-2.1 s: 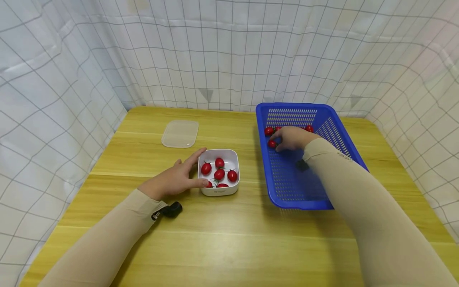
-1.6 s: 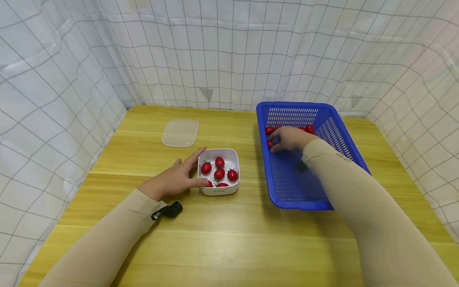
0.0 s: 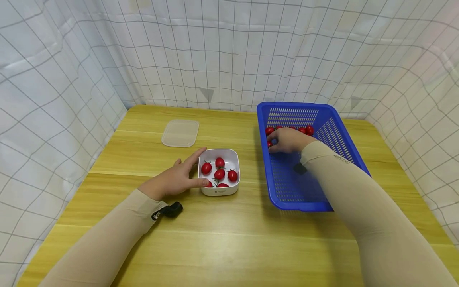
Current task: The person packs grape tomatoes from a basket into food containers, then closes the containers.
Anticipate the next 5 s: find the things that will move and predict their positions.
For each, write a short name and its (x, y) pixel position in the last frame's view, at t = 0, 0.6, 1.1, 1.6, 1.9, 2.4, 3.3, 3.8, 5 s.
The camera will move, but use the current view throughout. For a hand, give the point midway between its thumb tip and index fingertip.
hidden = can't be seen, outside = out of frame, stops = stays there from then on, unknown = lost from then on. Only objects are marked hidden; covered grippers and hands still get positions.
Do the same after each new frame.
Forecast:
red grape tomato: (270, 144) (269, 144) (271, 143) (267, 121) (232, 140) (214, 177) stops
left hand: (200, 163) (200, 164) (205, 166) (205, 166) (207, 165) (209, 167) stops
right hand: (260, 147) (260, 146) (261, 145) (256, 126) (226, 145) (254, 117) (261, 136) stops

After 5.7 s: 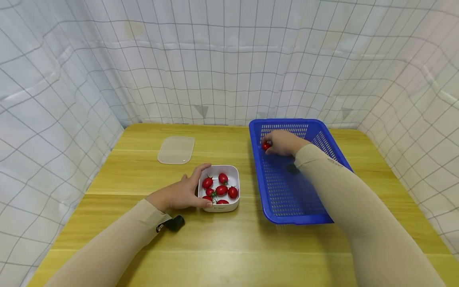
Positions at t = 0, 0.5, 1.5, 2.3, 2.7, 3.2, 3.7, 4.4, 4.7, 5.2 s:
red grape tomato: (265, 146) (265, 143) (251, 144) (222, 169) (217, 195) stops
right hand: (256, 149) (255, 146) (241, 150) (212, 175) (216, 154) (269, 138) (274, 149) stops

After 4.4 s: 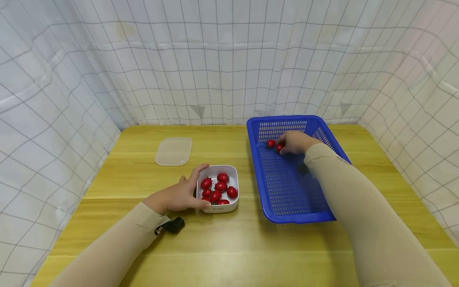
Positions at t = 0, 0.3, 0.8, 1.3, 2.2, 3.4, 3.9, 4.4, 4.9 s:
red grape tomato: (280, 147) (280, 147) (280, 148) (280, 148) (277, 146) (233, 154) (226, 161) (223, 164) (222, 165)
right hand: (271, 149) (270, 150) (270, 150) (271, 151) (267, 148) (226, 162) (218, 168) (215, 171) (213, 170)

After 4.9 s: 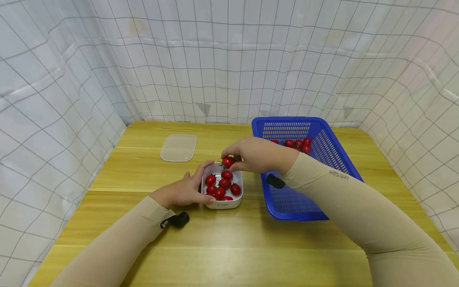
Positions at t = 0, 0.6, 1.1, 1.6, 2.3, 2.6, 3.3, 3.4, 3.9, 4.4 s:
red grape tomato: (228, 162) (228, 163) (227, 163) (226, 167) (229, 186) stops
red grape tomato: (275, 142) (275, 142) (275, 142) (275, 142) (275, 142) (275, 142) (271, 147) (267, 149) stops
right hand: (219, 167) (218, 167) (218, 167) (217, 167) (237, 138) (266, 132) (266, 147) (264, 147) (257, 150) (255, 150)

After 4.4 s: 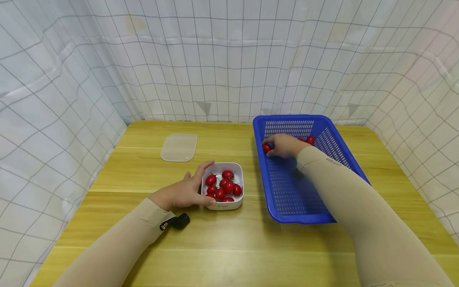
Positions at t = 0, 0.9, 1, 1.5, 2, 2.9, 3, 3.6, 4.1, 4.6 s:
right hand: (257, 150) (260, 152) (260, 152) (261, 153) (261, 153) (260, 152) (260, 152) (261, 153) (262, 156) (263, 157)

